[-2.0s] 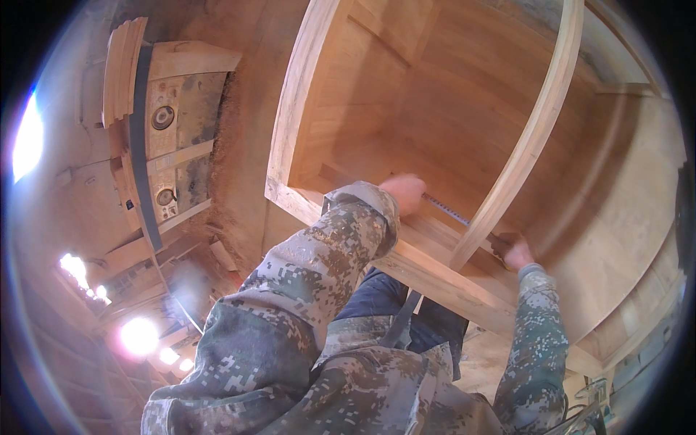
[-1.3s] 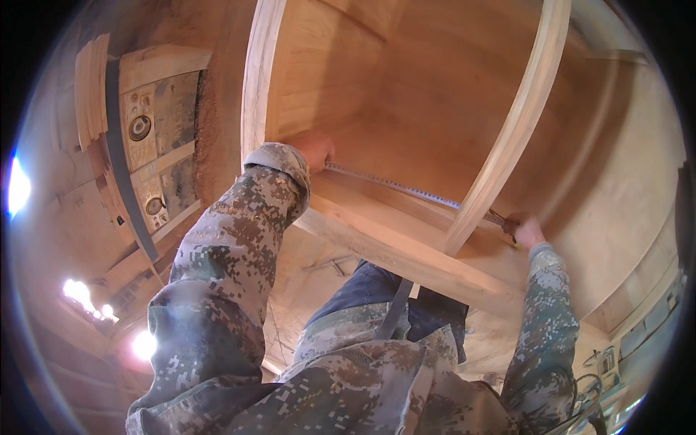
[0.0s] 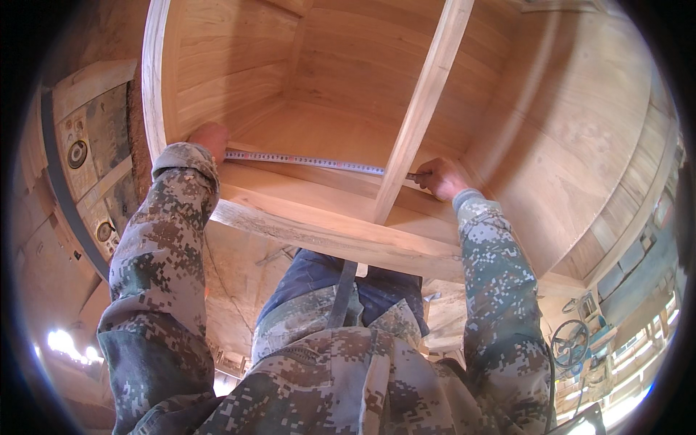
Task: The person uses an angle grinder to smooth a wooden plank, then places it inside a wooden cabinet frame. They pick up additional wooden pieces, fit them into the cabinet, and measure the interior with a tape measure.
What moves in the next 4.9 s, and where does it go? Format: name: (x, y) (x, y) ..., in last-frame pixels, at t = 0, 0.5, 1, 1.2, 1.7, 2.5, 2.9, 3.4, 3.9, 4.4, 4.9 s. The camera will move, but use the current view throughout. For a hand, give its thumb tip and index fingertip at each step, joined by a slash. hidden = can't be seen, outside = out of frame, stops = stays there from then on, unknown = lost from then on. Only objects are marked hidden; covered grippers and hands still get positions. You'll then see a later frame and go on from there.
yellow tape measure: (422, 178) (427, 185) (430, 187) (430, 189) (431, 191) (422, 184) stops
left hand: (215, 147)/(217, 146) (403, 153)/(374, 91) (427, 173)/(409, 113) (424, 175)/(417, 113) (420, 174)/(414, 115) (400, 165)/(382, 115) (401, 163)/(383, 112) (402, 166)/(384, 112) stops

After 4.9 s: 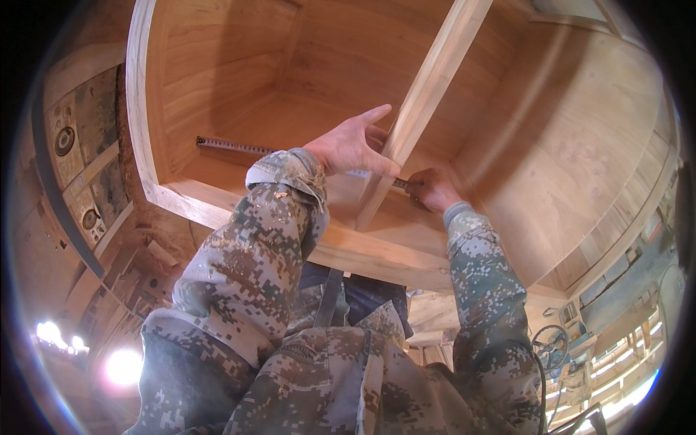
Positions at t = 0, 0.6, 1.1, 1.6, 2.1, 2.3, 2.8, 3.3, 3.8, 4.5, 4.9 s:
yellow tape measure: (411, 187) (410, 187) (460, 184) (489, 187) (205, 112) (212, 126) (339, 148) (307, 143) (324, 151) (326, 163) (326, 163)
left hand: (395, 175)/(381, 111) (394, 175)/(380, 111) (393, 167)/(379, 109) (485, 172)/(476, 112) (218, 82)/(229, 89) (226, 110)/(225, 118) (338, 146)/(326, 148) (305, 141)/(300, 140) (330, 153)/(322, 149) (325, 162)/(315, 164) (326, 163)/(313, 162)
right hand: (411, 188)/(410, 191) (411, 188)/(409, 191) (457, 180)/(455, 179) (505, 164)/(501, 153) (472, 147)/(454, 130) (505, 163)/(499, 154) (405, 167)/(404, 158) (440, 199)/(438, 197) (431, 189)/(428, 188) (451, 200)/(448, 199) (449, 201)/(447, 200)

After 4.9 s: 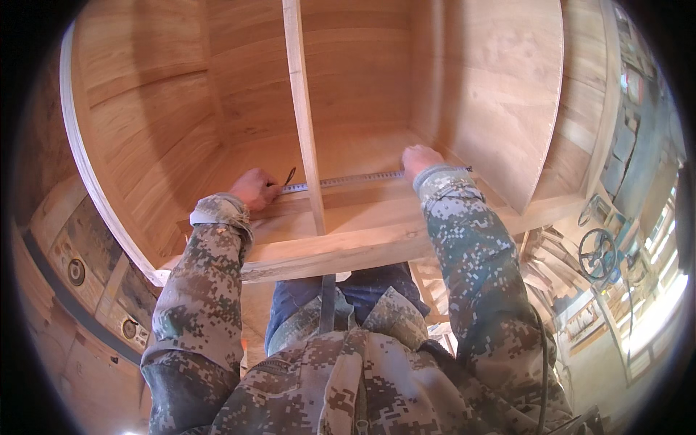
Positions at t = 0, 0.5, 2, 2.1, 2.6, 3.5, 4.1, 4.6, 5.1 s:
yellow tape measure: (280, 190) (281, 191) (278, 189) (279, 189) (279, 188) (275, 189) (276, 190) (276, 189) (200, 182)
left hand: (279, 190)/(270, 194) (280, 188)/(270, 194) (278, 186)/(269, 192) (277, 187)/(269, 193) (278, 186)/(271, 192) (274, 188)/(265, 195) (275, 187)/(266, 192) (276, 186)/(266, 191) (201, 185)/(197, 185)
right hand: (410, 166)/(409, 166) (346, 153)/(334, 134) (296, 150)/(320, 92) (297, 151)/(318, 91) (295, 153)/(320, 92) (290, 155)/(317, 95) (292, 155)/(311, 98) (291, 155)/(317, 95) (363, 102)/(380, 82)

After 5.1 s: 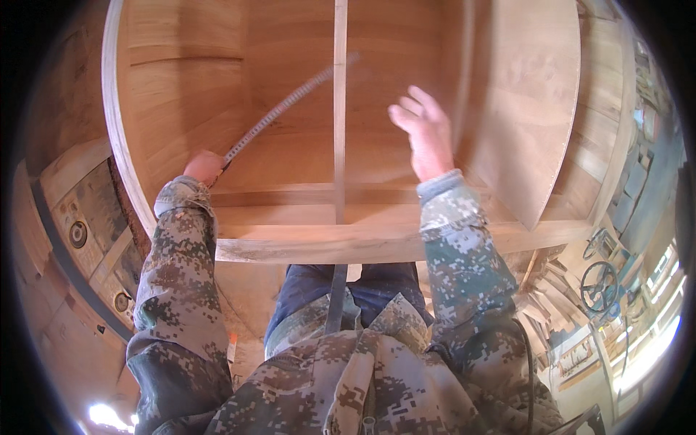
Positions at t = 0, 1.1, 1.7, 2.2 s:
yellow tape measure: (223, 164) (502, 195) (440, 172) (424, 166)
left hand: (224, 167)/(220, 167) (290, 219)/(291, 201) (293, 178)/(297, 167) (273, 178)/(276, 176)
right hand: (394, 107)/(410, 92) (490, 176)/(488, 182) (440, 169)/(442, 171) (431, 172)/(430, 172)

